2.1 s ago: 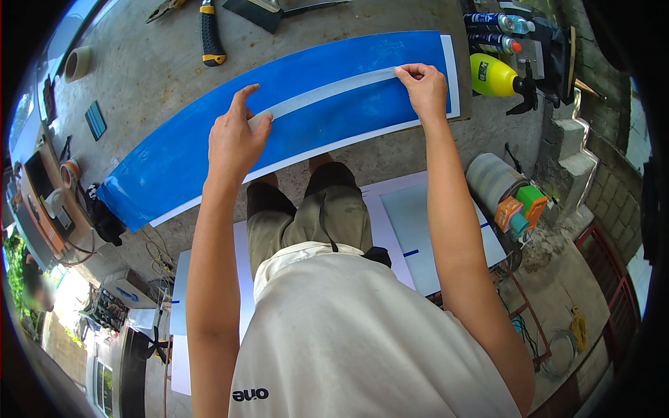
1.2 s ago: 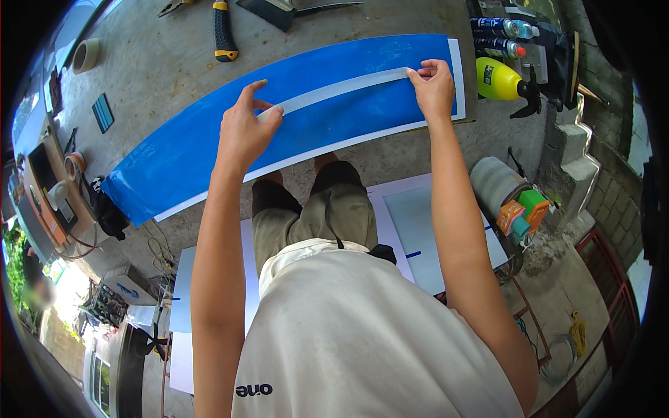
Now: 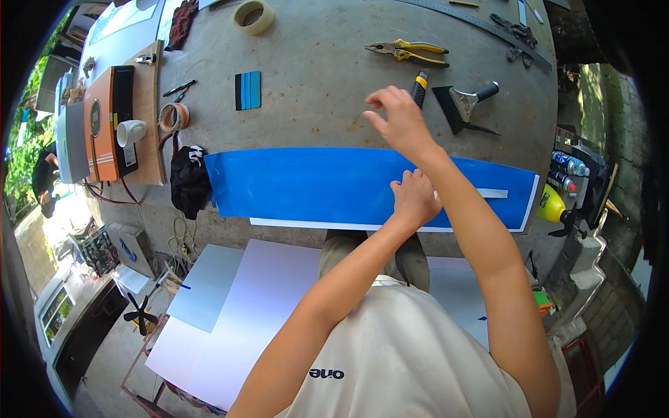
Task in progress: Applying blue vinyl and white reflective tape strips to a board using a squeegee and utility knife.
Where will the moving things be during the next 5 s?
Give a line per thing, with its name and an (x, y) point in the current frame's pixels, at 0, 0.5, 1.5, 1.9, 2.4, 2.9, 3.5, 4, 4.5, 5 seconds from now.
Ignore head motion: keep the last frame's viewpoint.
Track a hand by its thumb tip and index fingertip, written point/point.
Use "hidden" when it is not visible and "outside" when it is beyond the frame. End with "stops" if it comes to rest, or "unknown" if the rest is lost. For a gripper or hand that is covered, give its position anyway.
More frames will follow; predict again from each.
white tape roll: (426, 192) (436, 196) (426, 197) (419, 193) (411, 188) (410, 187) (411, 186) (410, 192) (371, 198) (351, 196)
teal squeegee with black felt edge: (248, 91) (242, 91) (233, 110) (394, 100) (476, 195) (487, 188) (466, 188) (452, 188) stops
long white tape strip: (489, 193) (473, 191) (472, 193) (472, 191) (455, 189) (462, 186) (447, 186) (476, 190) (437, 191) (430, 189)
left hand: (442, 196)/(431, 170) (438, 197)/(430, 173) (436, 201)/(427, 177) (426, 195)/(419, 173) (423, 191)/(416, 166) (423, 189)/(414, 165) (426, 188)/(410, 174) (421, 200)/(406, 184) (381, 200)/(375, 185) (362, 200)/(348, 190)
right hand: (369, 114)/(372, 104) (250, 93)/(250, 78) (241, 97)/(242, 84) (375, 107)/(377, 97) (467, 196)/(468, 195) (479, 189)/(482, 188) (456, 187)/(459, 187) (445, 186)/(448, 189) stops

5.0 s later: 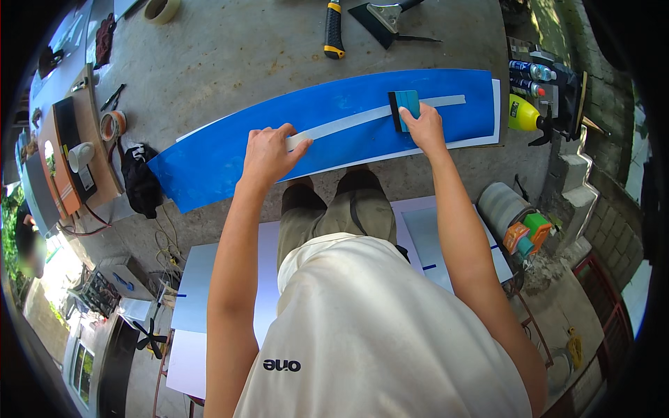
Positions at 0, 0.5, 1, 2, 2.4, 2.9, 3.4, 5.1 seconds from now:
white tape roll: (295, 142) (296, 145) (293, 148) (301, 137) (305, 138) (284, 146) (249, 152) (255, 156)
teal squeegee with black felt edge: (405, 110) (423, 100) (438, 102) (381, 117) (350, 124) (349, 124) (353, 122) (303, 136)
long white tape strip: (378, 113) (378, 115) (383, 114) (395, 108) (381, 111) (368, 114) (358, 116) (348, 124)
left hand: (306, 142)/(291, 137) (308, 146)/(295, 140) (305, 155)/(294, 149) (310, 145)/(297, 135) (313, 145)/(301, 135) (292, 148)/(281, 144) (255, 154)/(244, 151) (258, 161)/(252, 160)
right hand: (400, 108)/(406, 112) (419, 97)/(419, 100) (436, 98)/(431, 97) (378, 116)/(383, 114) (347, 125)/(356, 125) (345, 123)/(355, 123) (347, 121)/(355, 122) (298, 137)/(312, 138)

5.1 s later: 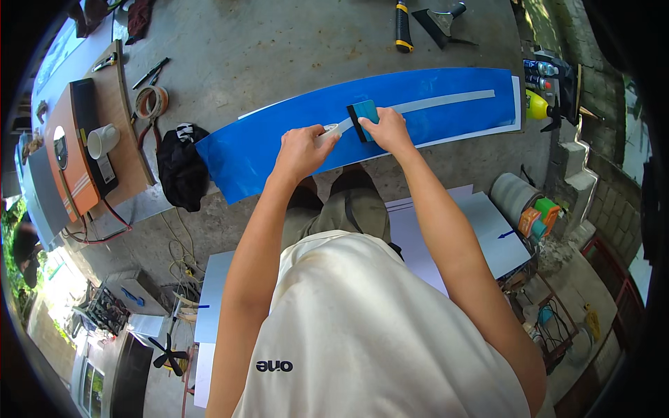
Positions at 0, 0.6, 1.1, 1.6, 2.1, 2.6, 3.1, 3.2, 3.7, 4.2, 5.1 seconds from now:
white tape roll: (328, 133) (288, 142) (296, 141) (269, 153) (268, 154) (267, 156) hidden hidden hidden hidden hidden
teal squeegee with black felt edge: (364, 119) (364, 117) (332, 127) (333, 128) (320, 132) (304, 137) (294, 142) (292, 143) (320, 126) (359, 117) (359, 117)
yellow and black utility knife: (402, 26) (402, 26) (402, 26) (402, 26) (402, 26) (402, 26) (402, 26) (402, 26) (402, 26) (400, 15) (295, 156)
long white tape strip: (420, 104) (408, 105) (406, 106) (388, 112) (387, 113) (383, 114) (385, 113) (386, 112) stops
left hand: (334, 137)/(322, 138) (299, 146)/(288, 144) (302, 145)/(293, 147) (277, 154)/(266, 154) (279, 153)/(264, 156) (278, 158)/(261, 162) (272, 154)/(268, 147) (271, 153)/(268, 147) (272, 149)/(266, 145) stops
right hand: (361, 119)/(371, 121) (362, 117)/(370, 119) (332, 129)/(344, 130) (333, 128)/(344, 129) (321, 133)/(337, 136) (306, 139)/(322, 141) (296, 144)/(309, 141) (293, 145)/(306, 142) (319, 128)/(334, 127) (384, 25)/(410, 17) (302, 164)/(297, 142)

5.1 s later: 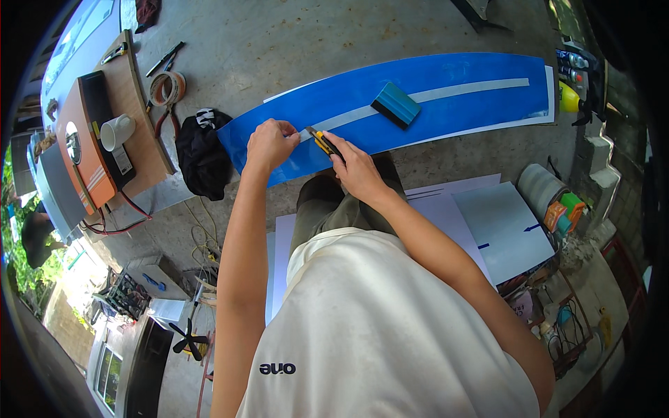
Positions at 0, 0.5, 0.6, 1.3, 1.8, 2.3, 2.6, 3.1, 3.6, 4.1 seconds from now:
white tape roll: hidden hidden hidden (270, 163) (265, 161) (261, 159) (317, 166) (317, 161) (310, 165) (304, 226)
teal squeegee with black felt edge: (396, 104) (396, 104) (396, 104) (396, 104) (386, 108) (288, 145) (362, 113) (469, 86) (533, 82) (427, 90)
yellow and black utility knife: (327, 146) (321, 146) (320, 146) (421, 53) (431, 64) stops
left hand: (296, 137)/(291, 134) (297, 137)/(292, 133) (297, 137)/(292, 133) (277, 137)/(278, 141) (265, 134)/(271, 137) (258, 134)/(261, 137) (312, 138)/(317, 143) (303, 136)/(306, 135) (294, 140)/(295, 140) (280, 212)/(283, 210)
right hand: (334, 154)/(328, 130) (329, 156)/(320, 133) (328, 157)/(320, 134) (419, 67)/(426, 54) (387, 116)/(399, 102) (299, 152)/(304, 144) (366, 121)/(375, 116) (465, 93)/(472, 90) (527, 86)/(534, 86) (422, 102)/(429, 98)

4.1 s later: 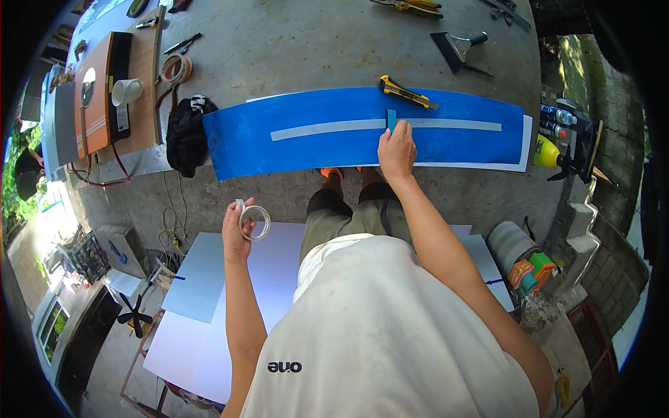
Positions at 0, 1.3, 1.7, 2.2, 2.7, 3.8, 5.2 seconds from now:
white tape roll: (254, 223) (397, 195) (439, 195) (436, 187) (427, 184) (401, 152) (480, 141)
teal squeegee with black felt edge: (391, 120) (500, 136) (510, 139) stops
left hand: (236, 204)/(240, 203) (399, 176)/(402, 178) (439, 184)/(437, 185) (445, 191)/(439, 168) (426, 178)/(425, 162) (414, 143)/(402, 142) (502, 130)/(487, 122)
right hand: (386, 131)/(394, 129) (501, 140)/(520, 139) (446, 189)/(447, 186) (452, 180)/(451, 181) (488, 160)/(486, 161) (475, 152)/(478, 153) (439, 166)/(435, 150)

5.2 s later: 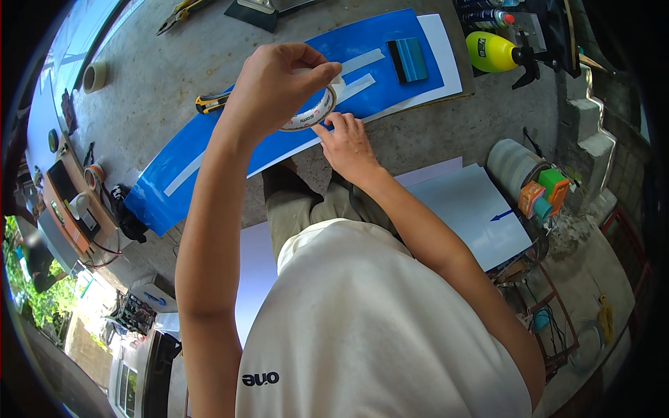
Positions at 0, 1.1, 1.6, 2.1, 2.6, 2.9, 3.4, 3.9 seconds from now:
white tape roll: (308, 107) (243, 176) (243, 173) (247, 170) (249, 166) (251, 169) (256, 178) (265, 173)
teal squeegee with black felt edge: (407, 61) (412, 62) (342, 88) (401, 72) (373, 80) (384, 74) stops
yellow and black utility knife: (214, 101) (214, 101) (214, 101) (214, 101) (214, 101) (214, 101) (224, 102) (229, 76)
left hand: (335, 70)/(319, 69) (249, 156)/(243, 155) (249, 153)/(244, 152) (250, 152)/(244, 151) (251, 150)/(244, 149) (253, 153)/(246, 152) (259, 153)/(255, 156) (267, 150)/(266, 155)
right hand: (328, 138)/(313, 123) (402, 67)/(418, 63) (342, 95)/(355, 89) (395, 73)/(406, 72) (368, 79)/(381, 81) (390, 65)/(408, 57) (240, 94)/(233, 77) (253, 70)/(245, 61)

